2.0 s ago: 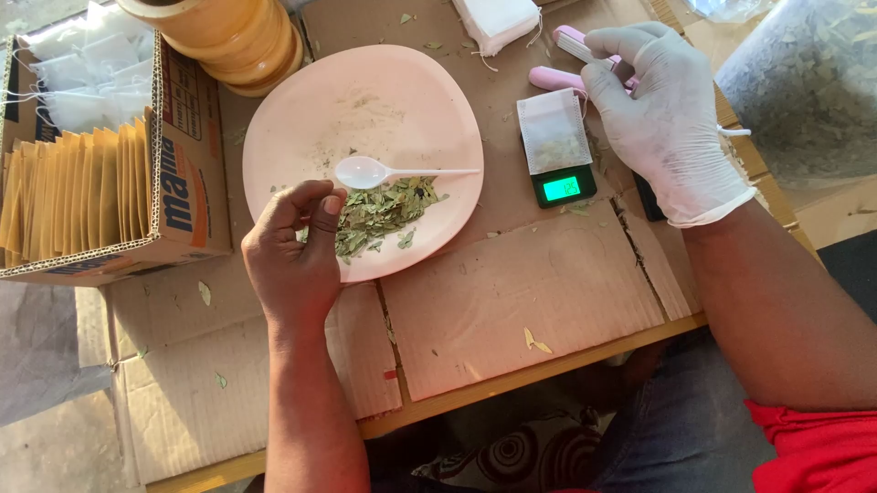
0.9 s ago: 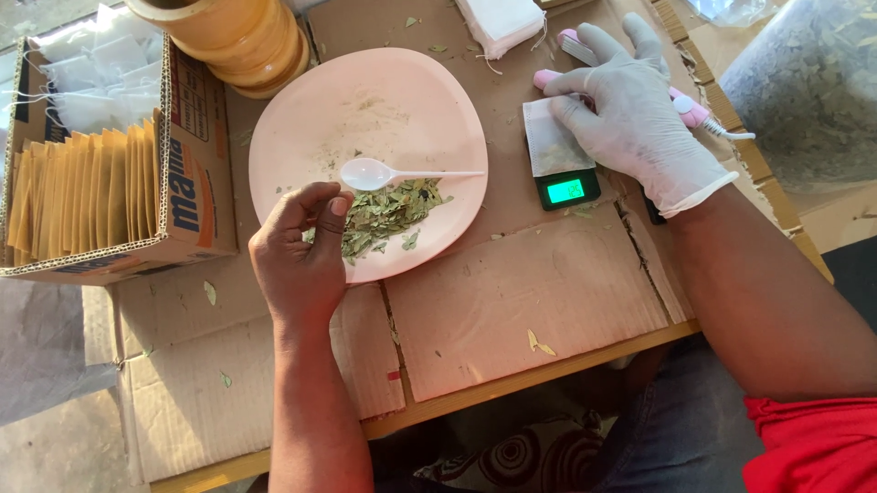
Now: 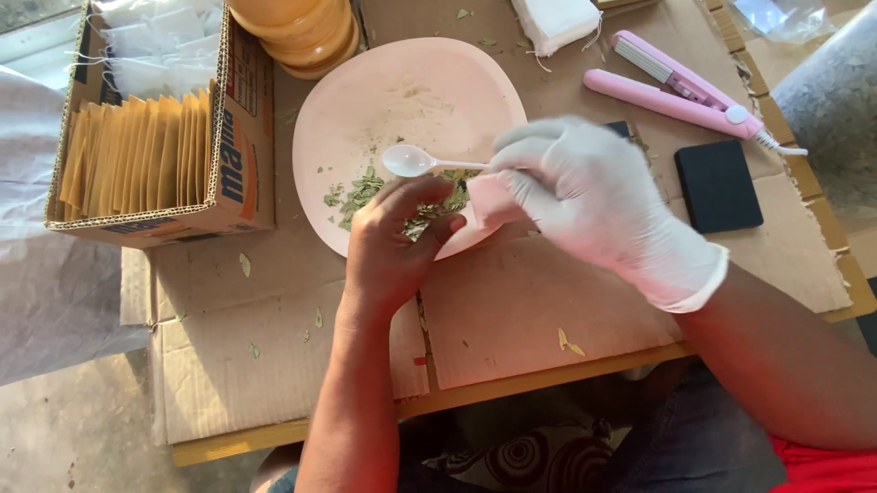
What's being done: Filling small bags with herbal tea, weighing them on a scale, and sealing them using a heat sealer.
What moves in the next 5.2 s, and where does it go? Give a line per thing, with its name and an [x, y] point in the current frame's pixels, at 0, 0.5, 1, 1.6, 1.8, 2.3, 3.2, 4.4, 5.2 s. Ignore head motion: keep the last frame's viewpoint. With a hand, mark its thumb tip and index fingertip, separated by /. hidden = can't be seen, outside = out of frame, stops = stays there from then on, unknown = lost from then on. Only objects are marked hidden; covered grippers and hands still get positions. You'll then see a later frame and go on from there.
white drawstring tea bag: [492, 199] [467, 201] [474, 198] [608, 131] [608, 135] [605, 137] [605, 137] [603, 143] [374, 185]
left hand: [461, 216]/[448, 191] [454, 214]/[456, 199] [451, 210]/[449, 203] [441, 204]/[435, 193] [440, 205]/[434, 194] [439, 206]/[434, 192] [437, 204]/[433, 192] [437, 204]/[432, 190] [395, 195]/[371, 172]
right hand: [497, 175]/[488, 175] [478, 191]/[474, 195] [486, 189]/[450, 196] [635, 103]/[652, 145] [641, 108]/[655, 140] [659, 57]/[659, 67] [669, 56]/[664, 73] [622, 99]/[599, 112] [392, 151]/[382, 161]

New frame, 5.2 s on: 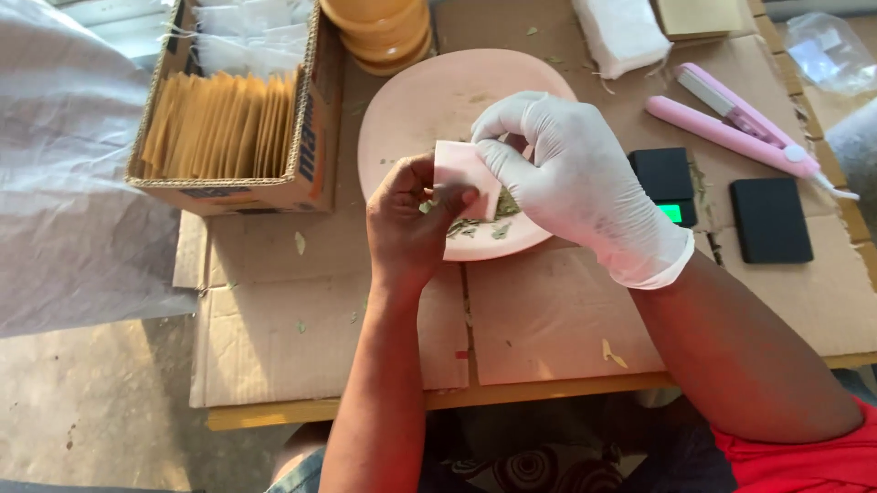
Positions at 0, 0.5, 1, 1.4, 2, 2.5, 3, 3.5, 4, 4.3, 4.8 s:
white drawstring tea bag: [465, 177] [395, 161] [392, 160] [395, 159] [396, 160] stops
white plastic spoon: [498, 165] [488, 165] [489, 159] [508, 133] [484, 157] [478, 158] [497, 140] [480, 159] [485, 155] [496, 143] [485, 153]
left hand: [472, 191]/[451, 167] [384, 163]/[389, 167] [375, 163]/[384, 168] [381, 164]/[387, 165] [383, 164]/[389, 173] [384, 163]/[391, 163] [384, 166]/[389, 171] [387, 166]/[392, 166] stops
right hand: [490, 146]/[478, 155] [508, 164]/[504, 161] [515, 164]/[514, 163] [539, 121]/[500, 121] [477, 159]/[486, 146] [490, 147]/[477, 153] [541, 137]/[507, 135] [487, 154]/[483, 151] [509, 141]/[493, 144] [534, 136]/[506, 135] [507, 142]/[493, 140]

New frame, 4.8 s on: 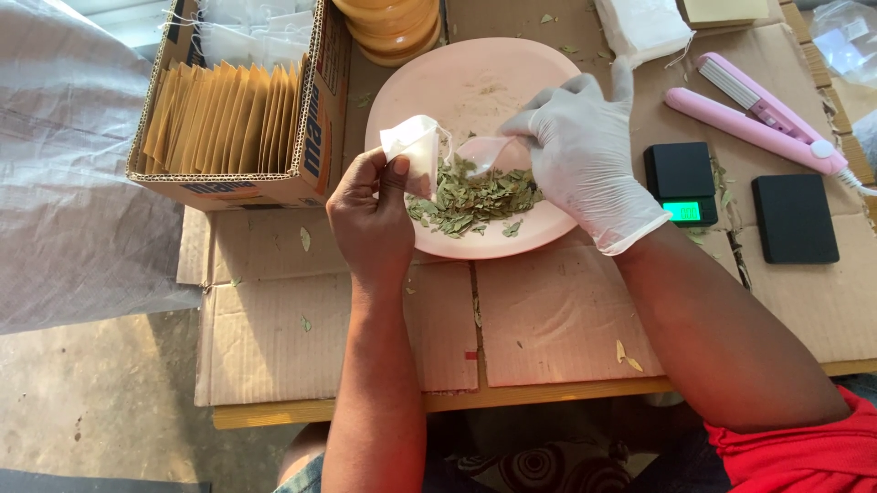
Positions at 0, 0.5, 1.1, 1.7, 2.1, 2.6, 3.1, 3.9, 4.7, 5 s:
white drawstring tea bag: [414, 153] [415, 153] [416, 152] [417, 153] [416, 153] [434, 164] [447, 173] [427, 150] [518, 147] [658, 138]
white plastic spoon: [497, 145] [504, 140] [501, 152] [504, 147] [506, 145] [521, 110] [493, 111] [501, 148] [498, 173] [498, 173]
left hand: [398, 158]/[407, 161] [399, 157]/[406, 160] [401, 157]/[407, 158] [402, 159]/[407, 160] [402, 159]/[408, 161] [416, 167]/[424, 177] [428, 172]/[440, 185] [414, 156]/[419, 151] [474, 178]/[463, 153] [462, 170]/[455, 154]
right hand: [521, 134]/[506, 131] [530, 127]/[506, 131] [525, 137]/[510, 142] [502, 148]/[511, 135] [512, 141]/[511, 134] [558, 98]/[529, 97] [531, 92]/[500, 92] [525, 137]/[514, 143] [560, 124]/[530, 110] [701, 107]/[677, 102]

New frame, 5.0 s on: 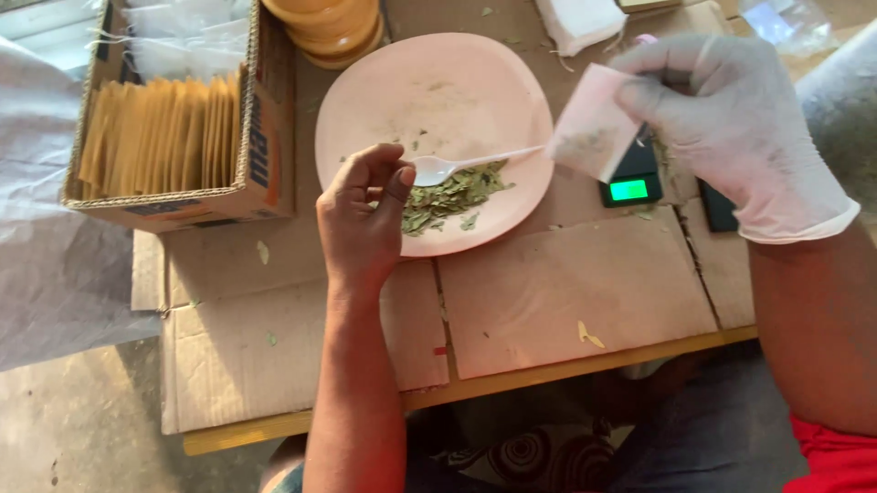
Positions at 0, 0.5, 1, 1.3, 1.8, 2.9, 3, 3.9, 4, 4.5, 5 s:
white drawstring tea bag: [595, 122] [643, 130] stops
right hand: [628, 90]/[606, 86] [662, 98]/[642, 97] [747, 43]/[740, 25] [750, 44]/[734, 19] [751, 46]/[741, 19] [740, 51]/[735, 28] [737, 54]/[731, 31] [710, 67]/[701, 57] [709, 66]/[704, 54] [686, 109]/[664, 97] [667, 115]/[659, 97]

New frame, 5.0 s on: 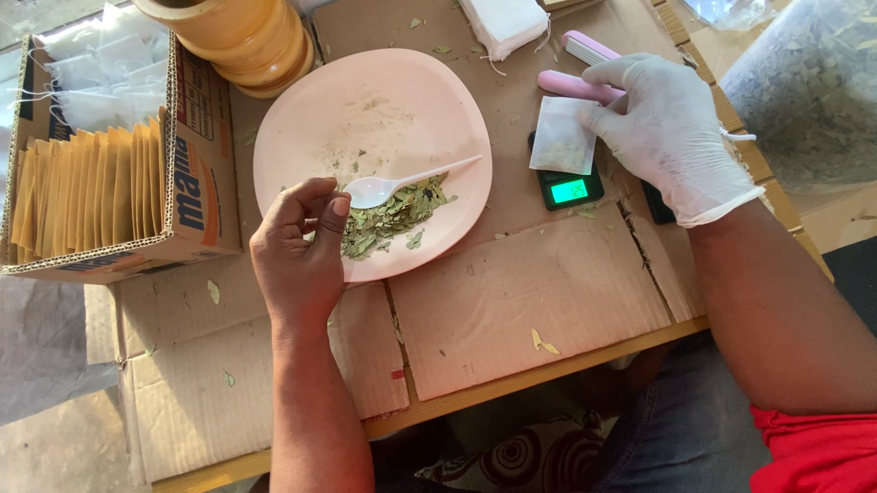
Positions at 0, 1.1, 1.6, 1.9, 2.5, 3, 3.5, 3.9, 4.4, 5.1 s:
white drawstring tea bag: [563, 134] [447, 198] [450, 207] [540, 150] [563, 137] [556, 142] [559, 141] [559, 141] [559, 141] [558, 150]
left hand: [343, 199]/[334, 188] [415, 220]/[410, 195] [411, 220]/[408, 213] [409, 218]/[401, 204] stops
right hand: [588, 113]/[579, 95] [471, 189]/[453, 162] [478, 199]/[445, 170] [559, 126]/[531, 105] [585, 118]/[539, 88] [573, 106]/[541, 89] [655, 34]/[629, 6] [662, 26]/[633, 10] [634, 52]/[618, 18] [567, 96]/[546, 107]

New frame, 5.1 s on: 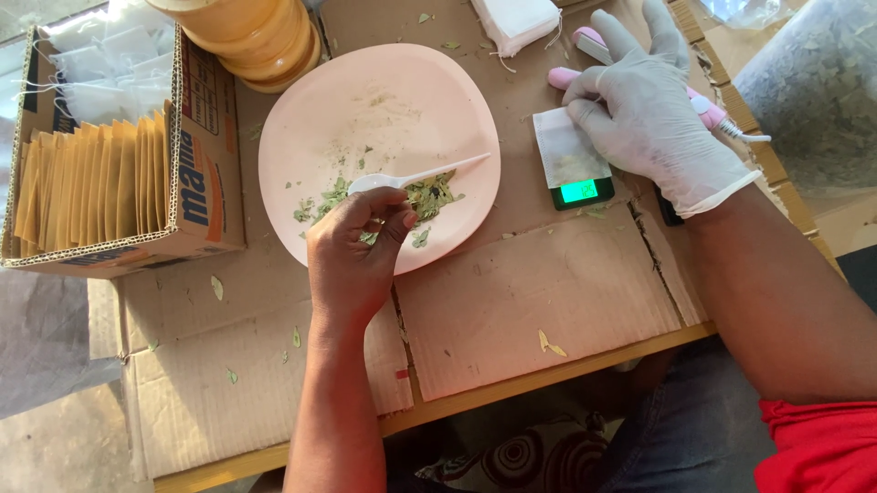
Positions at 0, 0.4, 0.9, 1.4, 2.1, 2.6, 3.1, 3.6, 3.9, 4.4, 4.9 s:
white drawstring tea bag: [567, 148] [539, 147] [426, 215] [290, 190] [255, 194] [257, 195] stops
white plastic spoon: [404, 181] [404, 181] [404, 181] [404, 180] [416, 128] [397, 160] [408, 150] [395, 163] [397, 161] [412, 153] [397, 163]
left hand: [410, 213]/[403, 201] [422, 216]/[409, 200] [433, 234]/[419, 206] [290, 198]/[286, 201] [252, 204]/[261, 207] [251, 205]/[266, 211] [255, 204]/[270, 212] [256, 206]/[269, 211] [257, 204]/[274, 213] stops
right hand: [578, 93]/[556, 104] [581, 105]/[569, 142] [453, 183]/[440, 189] [455, 176]/[439, 161] [434, 75]/[416, 95] [401, 130]/[389, 141] [422, 114]/[402, 120] [401, 134]/[387, 147] [410, 132]/[395, 143] [446, 108]/[421, 136] [406, 133]/[388, 148]

